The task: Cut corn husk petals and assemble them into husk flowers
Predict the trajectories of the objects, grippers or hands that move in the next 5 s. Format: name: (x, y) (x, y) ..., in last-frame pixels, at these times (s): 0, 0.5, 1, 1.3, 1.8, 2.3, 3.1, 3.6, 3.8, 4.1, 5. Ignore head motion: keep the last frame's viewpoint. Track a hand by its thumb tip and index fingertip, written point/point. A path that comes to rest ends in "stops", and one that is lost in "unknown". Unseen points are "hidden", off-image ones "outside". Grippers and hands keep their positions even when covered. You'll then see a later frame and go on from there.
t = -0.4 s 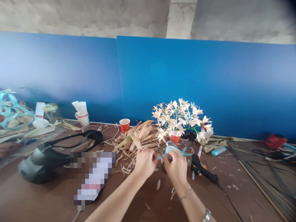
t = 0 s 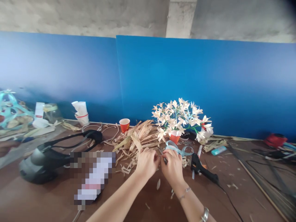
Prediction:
black-handled scissors: (164, 157) (164, 157) (164, 157) (164, 157) (166, 159) (167, 164) (150, 166) (151, 166) stops
wide tan corn husk: (136, 141) (136, 141) (136, 140) (133, 132) (132, 135) (130, 137) (132, 137) (134, 136) stops
left hand: (158, 157)/(157, 161) (135, 143)/(137, 145) (143, 149)/(138, 153) (137, 143)/(136, 146) (141, 141)/(140, 142) (140, 139)/(140, 140) (142, 138)/(139, 145) (146, 139)/(142, 146) (146, 139)/(142, 148) unknown
right hand: (163, 157)/(161, 160) (160, 160)/(158, 166) (160, 162)/(157, 166) (167, 159)/(162, 158) (171, 164)/(169, 157) (171, 165)/(171, 157) (150, 167)/(151, 166) stops

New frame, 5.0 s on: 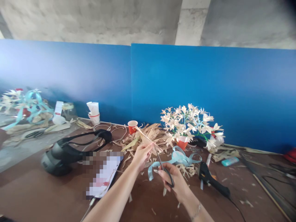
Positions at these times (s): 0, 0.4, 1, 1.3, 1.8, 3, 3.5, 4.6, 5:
black-handled scissors: (164, 170) (162, 172) (163, 171) (163, 172) (163, 173) (163, 174) (163, 176) (164, 175) (164, 173)
left hand: (154, 143)/(156, 145) (152, 143)/(154, 142) (152, 142)/(154, 144) (152, 143)/(154, 143) (151, 144)/(153, 145) (152, 147)/(150, 151) stops
right hand: (158, 170)/(160, 171) (157, 171)/(159, 172) (157, 172)/(159, 173) (156, 173)/(159, 174) (156, 175)/(159, 176) (159, 179)/(161, 178) (160, 182)/(162, 180) (160, 180)/(162, 178) (159, 178)/(162, 177)

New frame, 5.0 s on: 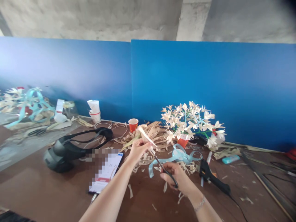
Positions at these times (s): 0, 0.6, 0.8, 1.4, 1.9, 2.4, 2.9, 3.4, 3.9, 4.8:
black-handled scissors: (165, 170) (165, 170) (165, 169) (164, 169) (163, 170) (167, 169) (166, 171) (166, 169) (167, 171) (175, 163)
wide tan corn husk: (147, 137) (147, 137) (147, 137) (147, 138) (147, 138) (147, 137) (152, 138) (153, 140) (153, 142) (143, 140)
left hand: (152, 143)/(152, 147) (152, 143)/(152, 144) (152, 142)/(152, 144) (153, 142)/(152, 144) (153, 142)/(152, 145) (151, 141)/(150, 143) (155, 146)/(153, 149) (156, 147)/(154, 149) (156, 155)/(157, 151) (154, 147)/(154, 142)
right hand: (160, 175)/(162, 174) (159, 173)/(162, 173) (159, 173)/(162, 173) (158, 172)/(161, 172) (157, 171)/(160, 172) (162, 174)/(164, 173) (162, 176)/(163, 175) (162, 176)/(163, 175) (163, 175)/(165, 174) (177, 167)/(177, 158)

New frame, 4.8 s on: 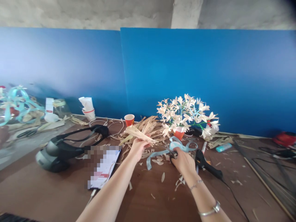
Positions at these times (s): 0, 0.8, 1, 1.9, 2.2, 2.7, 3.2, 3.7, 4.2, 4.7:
wide tan corn husk: (140, 134) (144, 136) (144, 137) (142, 136) (142, 137) (146, 137) (140, 136) (134, 134) stops
left hand: (151, 141)/(150, 136) (154, 144)/(154, 140) (154, 144)/(154, 140) (154, 144)/(153, 141) (153, 144)/(152, 140) (159, 148)/(157, 146) unknown
right hand: (174, 158)/(173, 150) (173, 159)/(176, 147) (172, 159)/(176, 147) (173, 158)/(173, 148) (172, 156)/(171, 151) (163, 155)/(159, 153) (164, 151)/(164, 154) (165, 152)/(164, 153) (166, 153)/(165, 154) (166, 153)/(167, 156)

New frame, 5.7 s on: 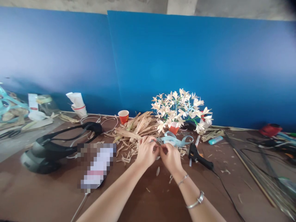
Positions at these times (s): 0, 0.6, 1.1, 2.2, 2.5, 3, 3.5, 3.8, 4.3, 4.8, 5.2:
left hand: (158, 147)/(158, 150) (151, 143)/(152, 144) (157, 144)/(158, 146) (139, 141)/(144, 141) (142, 146)/(145, 146) (141, 149)/(145, 150) (148, 152)/(150, 153) (149, 143)/(150, 146) (150, 143)/(153, 144) (153, 148)/(156, 148) (139, 135)/(141, 136)
right hand: (162, 148)/(161, 150) (165, 146)/(164, 149) (161, 146)/(160, 150) (162, 146)/(161, 149) (162, 147)/(161, 149) (163, 147)/(161, 149) (163, 146)/(162, 148) (172, 139)/(168, 142) (173, 145)/(173, 150) (197, 142)/(192, 145) (173, 147)/(172, 153)

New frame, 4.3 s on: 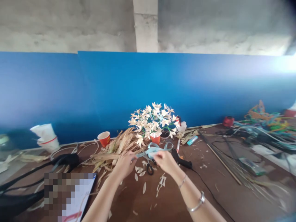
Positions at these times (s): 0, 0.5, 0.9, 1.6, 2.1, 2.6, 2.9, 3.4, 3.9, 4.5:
long pale green corn husk: hidden hidden hidden (104, 135) (126, 146) (130, 147) (132, 148) (128, 151) (145, 148) (118, 151)
left hand: (135, 159)/(138, 160) (138, 164)/(141, 164) (121, 154)/(124, 155) (115, 141)/(116, 141) (128, 156)/(128, 158) (128, 159)/(129, 161) (129, 160)/(131, 163) (123, 160)/(124, 163) (83, 157)/(83, 159) (121, 162)/(120, 165)
right hand: (155, 156)/(156, 161) (175, 146)/(172, 150) (155, 157)/(155, 163) (137, 157)/(134, 166) (130, 160)/(134, 162) (133, 157)/(131, 158) (133, 157)/(133, 160) (133, 156)/(134, 160) (144, 157)/(146, 158) (120, 156)/(118, 159)

